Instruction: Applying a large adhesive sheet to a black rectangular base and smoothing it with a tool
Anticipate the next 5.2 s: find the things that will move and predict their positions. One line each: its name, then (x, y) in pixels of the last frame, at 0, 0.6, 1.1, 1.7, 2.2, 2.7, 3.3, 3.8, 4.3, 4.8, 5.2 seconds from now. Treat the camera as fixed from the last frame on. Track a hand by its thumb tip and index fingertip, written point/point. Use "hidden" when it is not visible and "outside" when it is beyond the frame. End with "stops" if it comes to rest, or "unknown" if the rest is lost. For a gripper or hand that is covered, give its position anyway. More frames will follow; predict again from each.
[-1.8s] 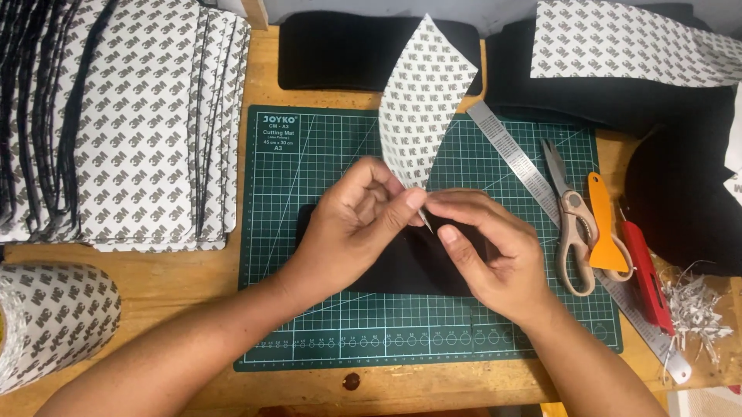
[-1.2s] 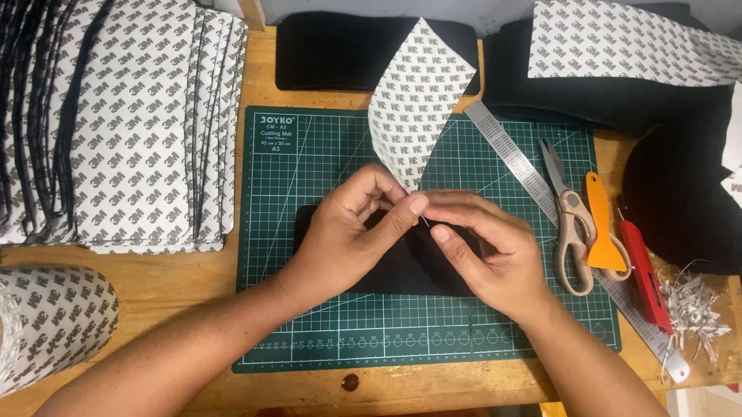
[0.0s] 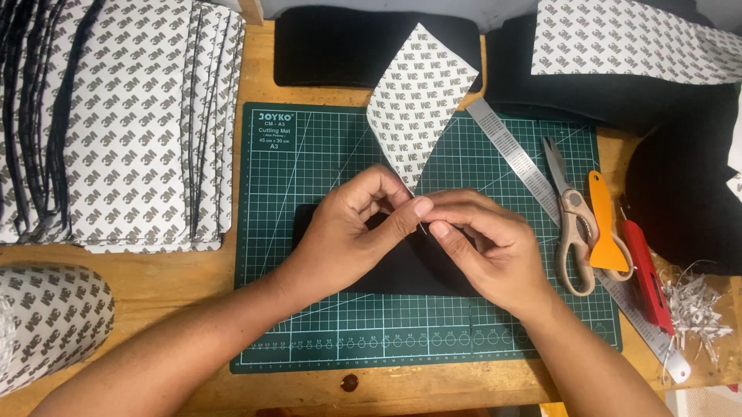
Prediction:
white 3M-printed adhesive sheet: (412, 124) (413, 124) (413, 125) (437, 125) (425, 134) stops
left hand: (423, 208)/(406, 220) (426, 211)/(408, 220) (425, 211)/(407, 221) (430, 262)/(416, 255) (429, 226)/(424, 249) (436, 227)/(424, 251) stops
right hand: (433, 230)/(420, 215) (431, 236)/(421, 216) (436, 229)/(420, 216) (432, 244)/(434, 205) (444, 241)/(431, 222) (445, 242)/(438, 225) (446, 235)/(434, 225) (442, 243)/(431, 222) (445, 238)/(431, 223) stops

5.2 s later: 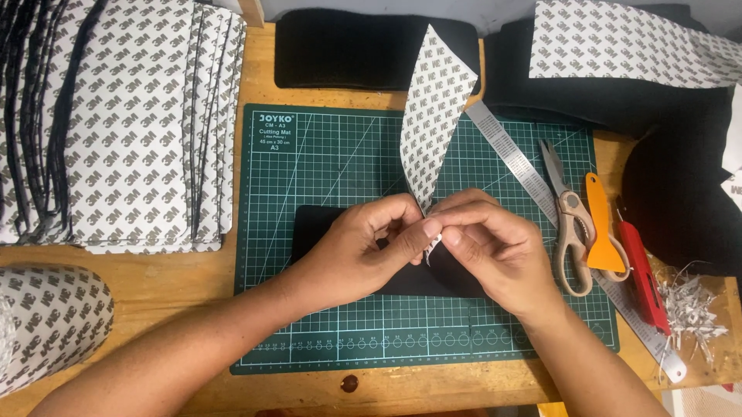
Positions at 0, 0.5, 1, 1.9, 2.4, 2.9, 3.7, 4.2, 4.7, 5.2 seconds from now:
left hand: (438, 228)/(421, 253) (437, 230)/(425, 253) (436, 229)/(424, 252) (433, 227)/(426, 252) (438, 239)/(431, 247) (435, 229)/(429, 250) (432, 229)/(436, 243) (437, 230)/(428, 250) (438, 233)/(426, 254) (442, 244)/(433, 252)

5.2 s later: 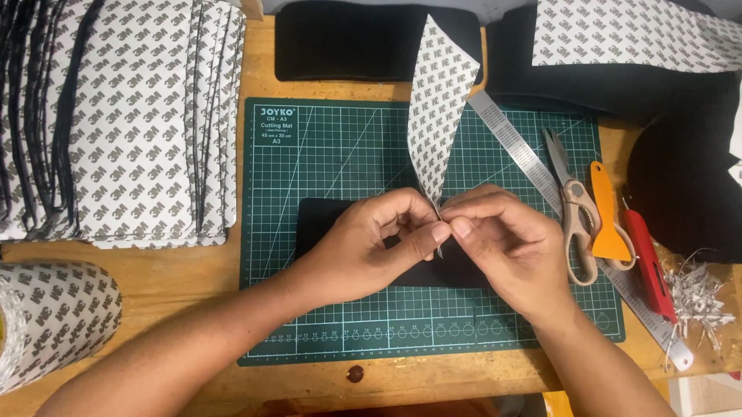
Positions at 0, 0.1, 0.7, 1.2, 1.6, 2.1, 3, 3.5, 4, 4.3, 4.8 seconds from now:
white 3M-printed adhesive sheet: (435, 124) (434, 125) (436, 124) (439, 120) (438, 119) (437, 123) (441, 118) (440, 119) (441, 118) (444, 117) (457, 132)
left hand: (445, 233)/(436, 243) (443, 234)/(434, 244) (442, 235)/(437, 243) (441, 232)/(435, 239) (440, 231)/(433, 241) (432, 227)/(433, 239) (450, 249)/(427, 231) (434, 222)/(436, 226) (430, 218)/(432, 224) (432, 220)/(434, 224) (420, 205)/(419, 214)
right hand: (453, 231)/(447, 218) (453, 228)/(447, 218) (455, 233)/(450, 221) (461, 224)/(464, 203) (457, 234)/(456, 200) (457, 231)/(447, 220) (454, 231)/(451, 219) (462, 225)/(459, 214) (471, 218)/(453, 207) (448, 239)/(451, 213) (480, 216)/(482, 215)

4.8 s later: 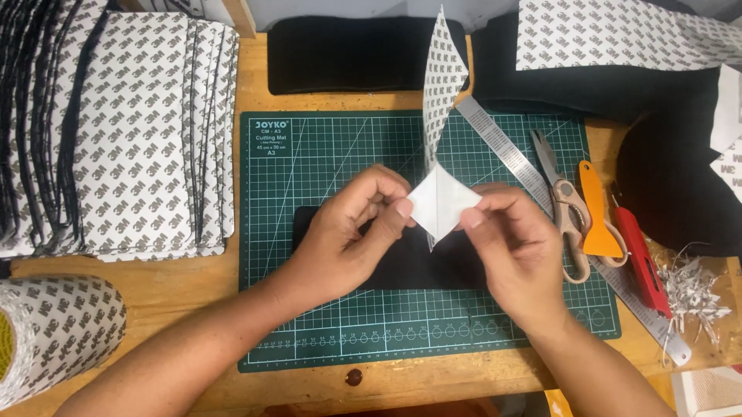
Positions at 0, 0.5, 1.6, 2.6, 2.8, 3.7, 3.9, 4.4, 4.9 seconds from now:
white 3M-printed adhesive sheet: (442, 137) (508, 165) (483, 120) (461, 149) (460, 149) (447, 148) (446, 150) (421, 143) (428, 151)
glossy 3M backing paper: (424, 203) (424, 173) (204, 95) (291, 132) (313, 141) outside outside outside outside
left hand: (407, 207)/(408, 216) (356, 157)/(356, 161) (25, 47)/(64, 31) unknown
right hand: (469, 216)/(471, 216) (580, 186)/(596, 180) (595, 143)/(584, 137) (583, 147)/(581, 152) (580, 145)/(577, 148) (565, 145)/(565, 151) (563, 144)/(562, 150) (563, 155)/(564, 146) (555, 148)/(560, 150)

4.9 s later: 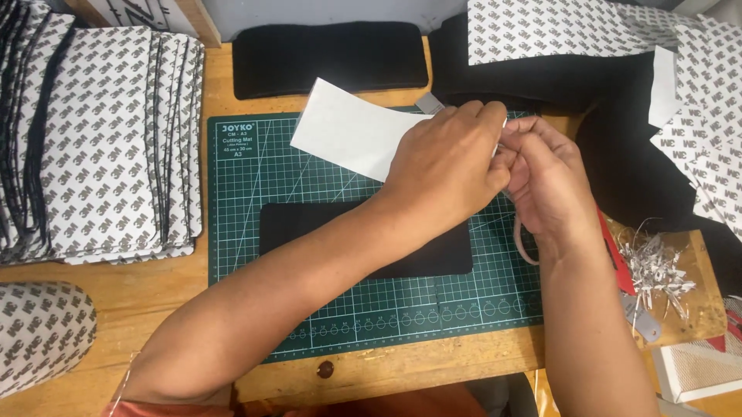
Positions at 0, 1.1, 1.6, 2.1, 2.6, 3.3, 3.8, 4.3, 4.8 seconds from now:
white 3M-printed adhesive sheet: (385, 141) (321, 93) (289, 121) (267, 140) (368, 182) (378, 220) (366, 232) (366, 235) (367, 239)
left hand: (490, 158)/(492, 141) (307, 171)/(287, 208) unknown
right hand: (504, 131)/(508, 133) (476, 125)/(473, 120) (409, 146)/(400, 139) (429, 162)/(424, 156) (502, 196)/(507, 195) (492, 233)/(498, 214) (481, 247)/(494, 213) (476, 243)/(487, 213) (476, 245)/(486, 214)

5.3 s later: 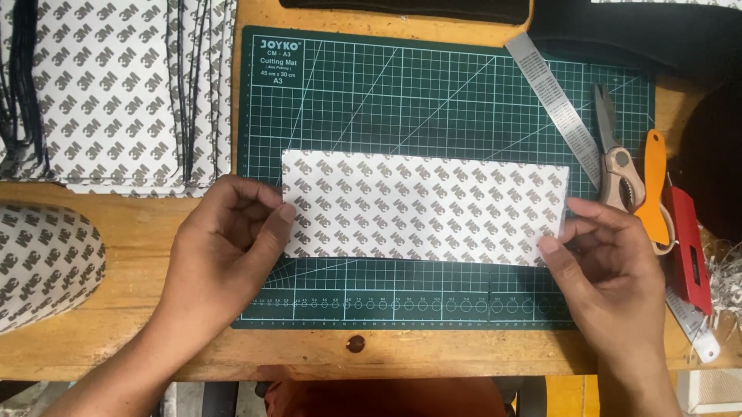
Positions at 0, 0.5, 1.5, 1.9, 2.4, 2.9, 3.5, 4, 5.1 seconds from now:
left hand: (288, 221)/(282, 211) (292, 226)/(285, 217) (291, 221)/(278, 220) (291, 213)/(281, 218) (290, 215)/(279, 220) (292, 219)/(280, 224) stops

